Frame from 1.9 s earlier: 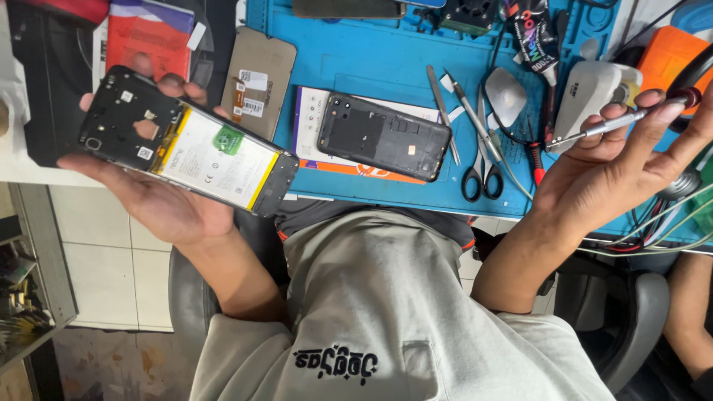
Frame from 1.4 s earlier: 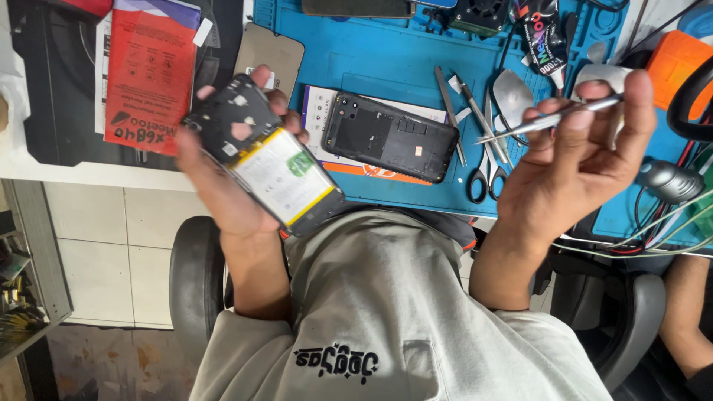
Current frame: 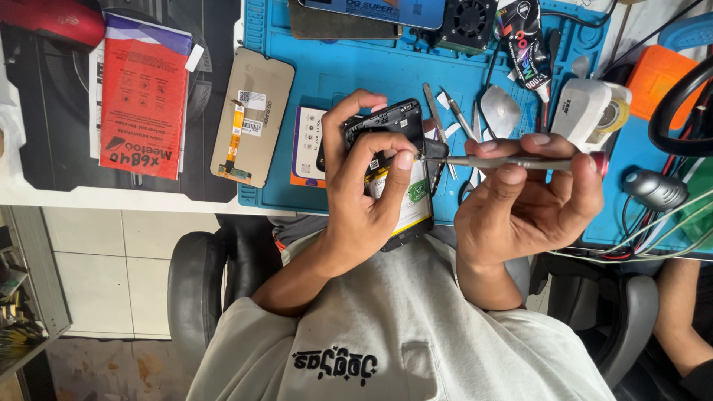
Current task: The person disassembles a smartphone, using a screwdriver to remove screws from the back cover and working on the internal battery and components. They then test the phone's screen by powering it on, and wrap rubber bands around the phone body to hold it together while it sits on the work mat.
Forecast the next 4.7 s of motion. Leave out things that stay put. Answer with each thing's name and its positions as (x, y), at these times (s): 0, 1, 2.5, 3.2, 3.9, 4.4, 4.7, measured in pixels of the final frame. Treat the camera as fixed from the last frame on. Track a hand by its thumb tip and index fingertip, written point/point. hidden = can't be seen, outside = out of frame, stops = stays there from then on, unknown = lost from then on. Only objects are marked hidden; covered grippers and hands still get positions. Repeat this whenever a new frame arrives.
opened smartphone with exposed battery: (394, 173) (394, 175) (417, 188) (424, 192) (426, 192) (428, 198) (429, 198)
silver screwdriver with red cap: (515, 163) (524, 179) (547, 178) (539, 182) (541, 187) (545, 196) (579, 204)
left hand: (407, 150)/(404, 147) (430, 164)/(420, 156) (438, 176)/(430, 172) (436, 185)/(431, 178) (442, 192)/(432, 181) (447, 198)/(437, 189) (438, 190)/(437, 177)
right hand: (517, 168)/(593, 158) (522, 184)/(588, 187) (558, 183)/(630, 177) (552, 181)/(599, 182) (554, 190)/(602, 190) (560, 200)/(603, 202) (590, 207)/(676, 221)

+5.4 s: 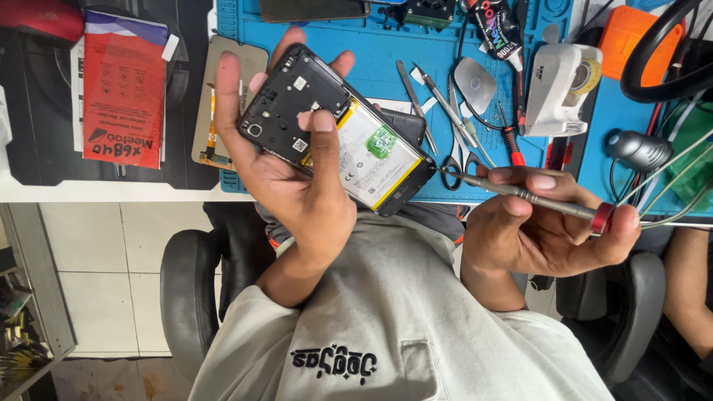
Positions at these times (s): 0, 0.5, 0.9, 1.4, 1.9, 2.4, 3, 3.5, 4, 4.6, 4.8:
opened smartphone with exposed battery: (338, 131) (343, 124) (359, 114) (357, 127) (320, 128) (271, 93) (309, 133) (311, 151) (325, 145) (354, 136) (352, 135)
silver screwdriver with red cap: (529, 197) (494, 213) (466, 150) (463, 131) (427, 146) (489, 63) (436, 117) (410, 80) (437, 83) (455, 102) (436, 110)
left hand: (328, 116)/(231, 64) (332, 110)/(281, 62) (316, 89)/(340, 46) (303, 89)/(394, 80) (300, 137)/(345, 82) (197, 137)/(236, 46) (281, 179)/(262, 91) (285, 193)/(270, 110) (297, 187)/(295, 112) (316, 179)/(321, 88) (317, 172)/(323, 93)
right hand: (526, 195)/(633, 214) (472, 234)/(538, 234) (483, 150)/(509, 139) (467, 148)/(498, 103) (401, 156)/(438, 125) (516, 26)/outside (396, 179)/(404, 111) (416, 68)/(429, 25) (454, 62)/(475, 28) (481, 79)/(498, 53) (457, 90)/(471, 63)

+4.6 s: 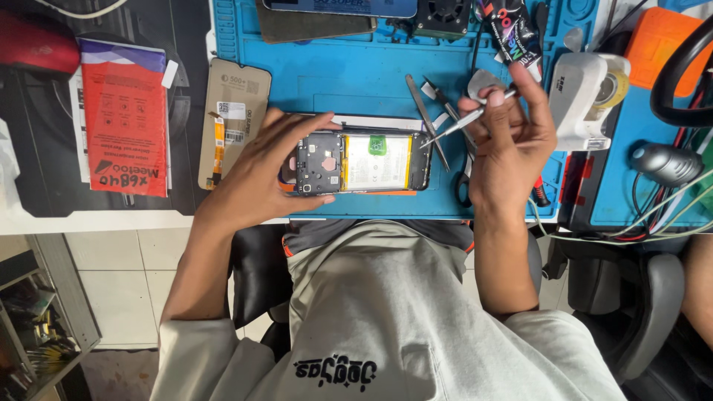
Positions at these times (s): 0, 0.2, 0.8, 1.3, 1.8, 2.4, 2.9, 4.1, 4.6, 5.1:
silver screwdriver with red cap: (468, 119) (448, 128) (449, 126) (465, 152) (479, 158) (522, 160) (502, 174) (435, 192) (431, 200) (435, 192)
left hand: (325, 203)/(328, 115) (327, 196)/(331, 119) (328, 200)/(316, 119) (383, 182)/(374, 167) (398, 176)/(393, 173) (421, 176)/(424, 169) (416, 167)/(417, 147) (392, 184)/(388, 131) stops
right hand: (496, 96)/(514, 68) (471, 108)/(485, 79) (472, 112)/(520, 74) (488, 147)/(551, 104) (500, 156)/(550, 117) (549, 164)/(618, 131) (512, 181)/(572, 159) (415, 218)/(426, 196) (411, 219)/(425, 196) (419, 216)/(438, 183)

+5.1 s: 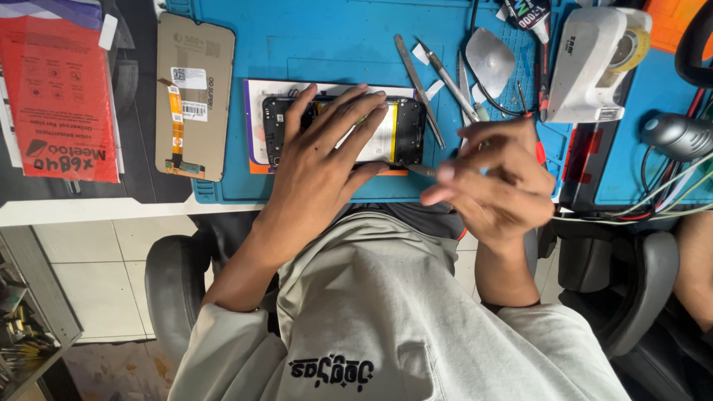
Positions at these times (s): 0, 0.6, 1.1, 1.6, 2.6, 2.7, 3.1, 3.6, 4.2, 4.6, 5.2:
silver screwdriver with red cap: (437, 173) (479, 158) (497, 160) (497, 160) (517, 169) (516, 169) (501, 193) (483, 121) (453, 124) (451, 126) (480, 118)
left hand: (385, 169)/(382, 108) (398, 180)/(403, 156) (416, 182)/(415, 172) (416, 183)/(421, 172) (418, 178)/(414, 168) (419, 179)/(412, 170) (409, 174)/(400, 177) (384, 138)/(379, 117) (385, 157)/(376, 94) (387, 158)/(376, 97) (394, 145)/(399, 118)
right hand: (418, 202)/(441, 162) (505, 157)/(540, 124) (538, 162)/(577, 126) (532, 164)/(572, 130) (566, 174)/(612, 144) (565, 174)/(611, 144) (537, 211)/(592, 195) (508, 115)/(528, 88) (458, 133)/(475, 102) (433, 154)/(459, 104) (491, 117)/(524, 86)

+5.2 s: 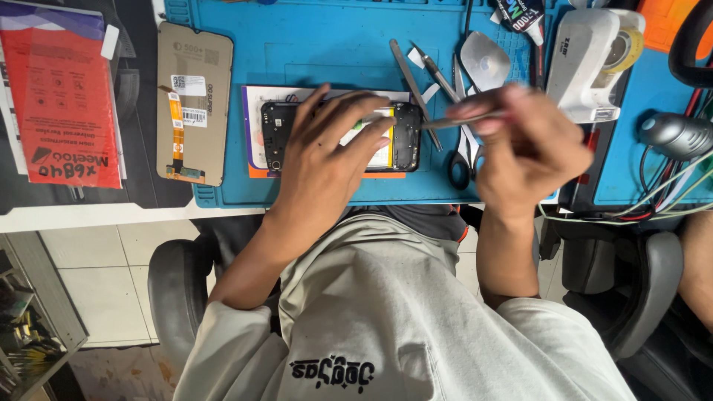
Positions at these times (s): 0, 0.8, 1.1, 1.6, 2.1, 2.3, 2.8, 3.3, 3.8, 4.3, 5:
silver screwdriver with red cap: (470, 120) (503, 143) (500, 146) (528, 159) (512, 185) (503, 168) (463, 138) (455, 151) (454, 147) (480, 136) (497, 150)
left hand: (387, 148)/(391, 121) (414, 162)/(419, 156) (417, 157)/(417, 149) (418, 158)/(413, 153) (420, 158)/(413, 151) (406, 143)/(406, 135) (381, 119)/(380, 115) (386, 129)/(389, 111) (388, 127)/(392, 113) (390, 145)/(403, 128) (417, 166)/(411, 158)
right hand: (481, 118)/(512, 88) (534, 148)/(580, 109) (529, 145)/(573, 111) (574, 170)/(641, 134) (542, 209)/(624, 191) (525, 180)/(587, 165) (466, 126)/(492, 105) (423, 186)/(446, 152) (428, 173)/(448, 141) (499, 130)/(533, 96) (523, 156)/(577, 122)

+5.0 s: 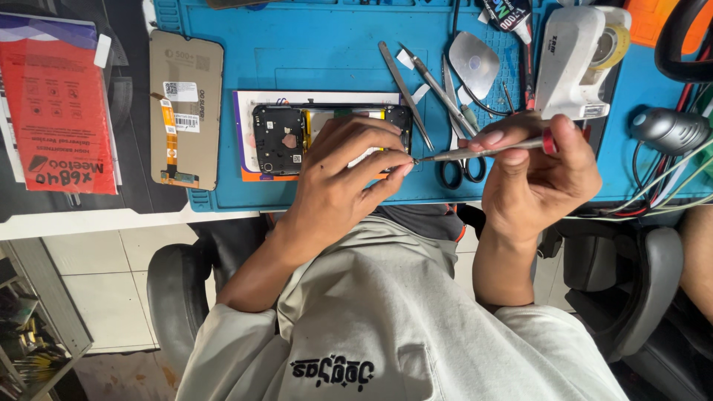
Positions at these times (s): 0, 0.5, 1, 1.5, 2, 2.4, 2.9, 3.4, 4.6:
silver screwdriver with red cap: (486, 150) (522, 157) (515, 166) (445, 137) (420, 151) (419, 143) (422, 142) (422, 140) (502, 156)
left hand: (407, 167)/(401, 160) (407, 164)/(402, 155) (410, 166)/(406, 158) (366, 132)/(365, 119) (375, 150)/(371, 119) (375, 150)/(373, 117) (379, 152)/(373, 121) (384, 153)/(375, 117) (402, 153)/(400, 146)
right hand: (512, 155)/(562, 120) (560, 162)/(630, 130) (541, 182)/(625, 151) (450, 128)/(475, 110) (402, 167)/(424, 142) (412, 173)/(416, 145) (401, 163)/(415, 137) (412, 143)/(414, 133) (549, 161)/(610, 129)

